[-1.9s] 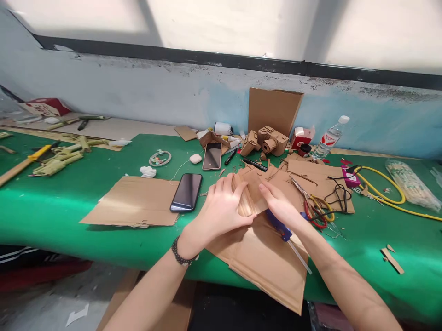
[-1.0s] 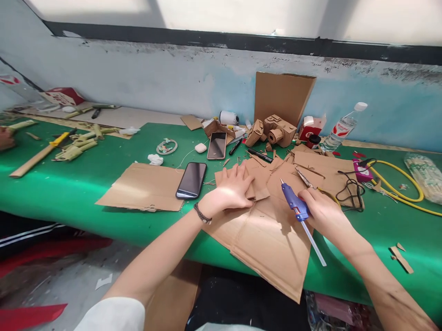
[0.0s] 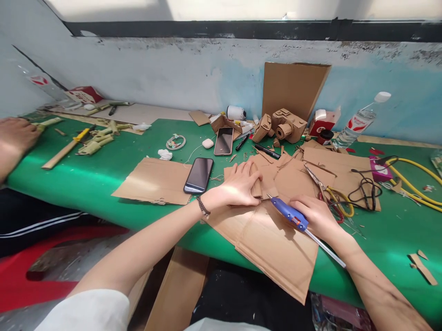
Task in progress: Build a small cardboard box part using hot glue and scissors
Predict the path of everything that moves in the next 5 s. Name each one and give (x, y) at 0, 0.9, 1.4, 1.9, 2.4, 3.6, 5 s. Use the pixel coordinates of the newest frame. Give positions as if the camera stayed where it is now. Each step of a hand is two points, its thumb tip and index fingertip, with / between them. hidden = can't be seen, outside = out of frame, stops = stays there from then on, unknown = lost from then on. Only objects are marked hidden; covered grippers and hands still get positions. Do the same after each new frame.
blue hot glue gun: (290, 213) (288, 218) (287, 218) (287, 218) (286, 216) (288, 219) (291, 204)
left hand: (258, 202)/(260, 179) (258, 204)/(261, 182) (257, 205)/(262, 183) (257, 205)/(261, 184) (257, 205)/(262, 184) (256, 207)/(263, 186) (254, 210)/(267, 191)
right hand: (291, 212)/(286, 208) (291, 210)/(289, 215) (289, 212)/(290, 216) (290, 212)/(292, 218) (289, 215)/(295, 217) (290, 219)/(295, 222) (282, 207)/(292, 209)

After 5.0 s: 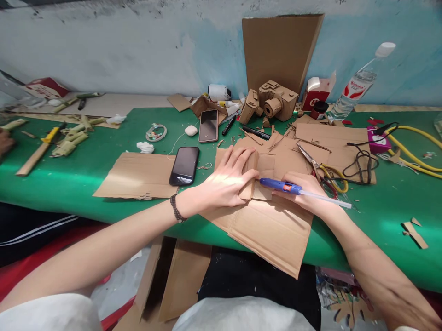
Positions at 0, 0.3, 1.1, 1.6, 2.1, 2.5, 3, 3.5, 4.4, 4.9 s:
blue hot glue gun: (282, 187) (282, 188) (282, 186) (283, 180) (282, 190) (283, 186) (285, 182) (291, 176) (295, 172) (291, 179)
left hand: (245, 197)/(257, 176) (245, 196)/(257, 176) (247, 197)/(257, 175) (247, 197)/(257, 176) (247, 197)/(256, 176) (247, 200)/(256, 178) (246, 200)/(257, 179) (246, 203)/(255, 186) (246, 203)/(256, 186) (247, 201)/(255, 182)
right hand: (273, 191)/(284, 192) (274, 192)/(286, 194) (273, 188)/(288, 192) (273, 184)/(288, 188) (274, 194)/(290, 197) (273, 188)/(288, 194) (276, 183)/(291, 191) (280, 179)/(287, 179) (282, 173)/(297, 183) (277, 179)/(295, 189)

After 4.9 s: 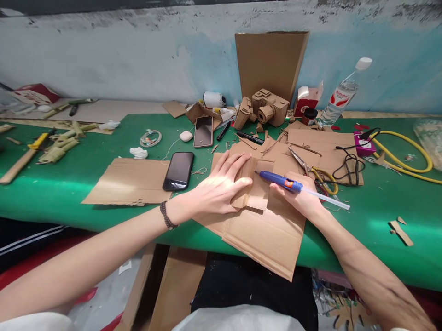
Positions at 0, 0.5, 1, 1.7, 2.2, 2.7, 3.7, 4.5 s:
small folded cardboard box part: (251, 184) (249, 182) (252, 186) (251, 183) (254, 185) (252, 182) (251, 178) (249, 174)
blue hot glue gun: (282, 182) (281, 185) (286, 177) (286, 172) (288, 171) (285, 176) (279, 185) (278, 189)
left hand: (241, 205)/(248, 185) (241, 204)/(248, 184) (243, 208)/(249, 189) (242, 204)/(249, 184) (242, 207)/(251, 188) (244, 204)/(251, 185) (242, 200)/(249, 179) (242, 197)/(248, 174)
right hand: (270, 182)/(287, 191) (267, 187)/(288, 195) (273, 179)/(283, 187) (284, 174)/(287, 189) (286, 173)/(289, 187) (282, 176)/(292, 190) (274, 187)/(289, 197) (271, 190)/(286, 200)

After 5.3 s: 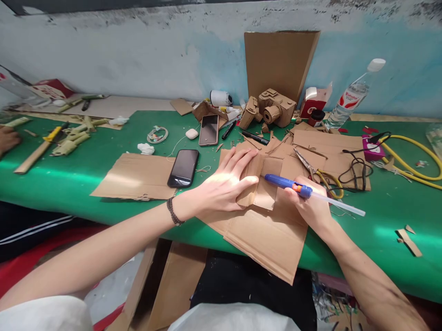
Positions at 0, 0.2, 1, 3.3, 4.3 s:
small folded cardboard box part: (258, 181) (257, 179) (241, 151) (274, 152) (275, 151)
blue hot glue gun: (289, 185) (287, 186) (286, 188) (278, 194) (278, 194)
left hand: (247, 202)/(256, 183) (247, 200)/(256, 181) (238, 177)/(237, 150) (275, 179)/(272, 155) (270, 168)/(273, 136)
right hand: (284, 184)/(303, 199) (281, 187)/(287, 193) (284, 191)/(284, 183) (291, 159)/(277, 156) (263, 173)/(273, 153)

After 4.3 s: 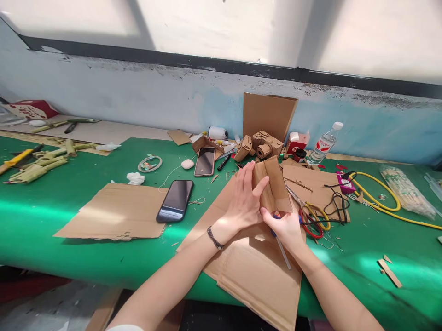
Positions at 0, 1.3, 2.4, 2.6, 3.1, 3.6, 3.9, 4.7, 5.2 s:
small folded cardboard box part: (271, 187) (259, 196) (253, 206) (252, 206) (252, 209) (247, 209) (249, 210) (249, 209) (246, 204)
left hand: (265, 201)/(271, 177) (257, 198)/(253, 181) (258, 194)/(252, 187) (259, 194)/(252, 186) (259, 197)/(254, 186) (254, 198)/(249, 187) (258, 200)/(252, 187) (258, 200)/(252, 191) (252, 191)/(248, 186)
right hand: (261, 207)/(268, 188) (270, 207)/(283, 173) (277, 205)/(263, 197) (278, 204)/(268, 197) (277, 205)/(267, 201) (270, 210)/(261, 199) (273, 210)/(261, 200) (275, 211)/(261, 201) (275, 205)/(274, 192)

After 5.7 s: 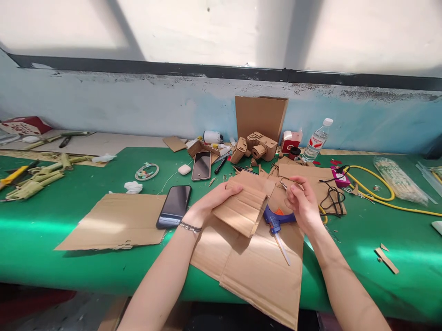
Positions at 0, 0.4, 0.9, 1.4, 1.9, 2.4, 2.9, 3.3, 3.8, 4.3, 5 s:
small folded cardboard box part: (243, 202) (246, 205) (248, 210) (245, 192) (260, 189) (261, 194) (263, 194) (266, 191) (250, 181) (259, 192) (256, 186)
left hand: (246, 186)/(246, 189) (251, 191)/(248, 189) (255, 197)/(250, 193) (246, 184)/(237, 178) (259, 203)/(250, 185) (264, 207)/(258, 191) (260, 204)/(259, 189) (261, 203)/(259, 189) (252, 187)/(236, 175) (252, 188)/(246, 179) (249, 195)/(226, 181)
right hand: (291, 186)/(288, 181) (271, 204)/(262, 195) (273, 206)/(263, 202) (268, 205)/(265, 189) (263, 204)/(262, 187) (262, 205)/(261, 193) (263, 204)/(261, 192) (265, 202)/(262, 194) (277, 194)/(275, 186) (274, 195)/(272, 185) (278, 194)/(287, 185)

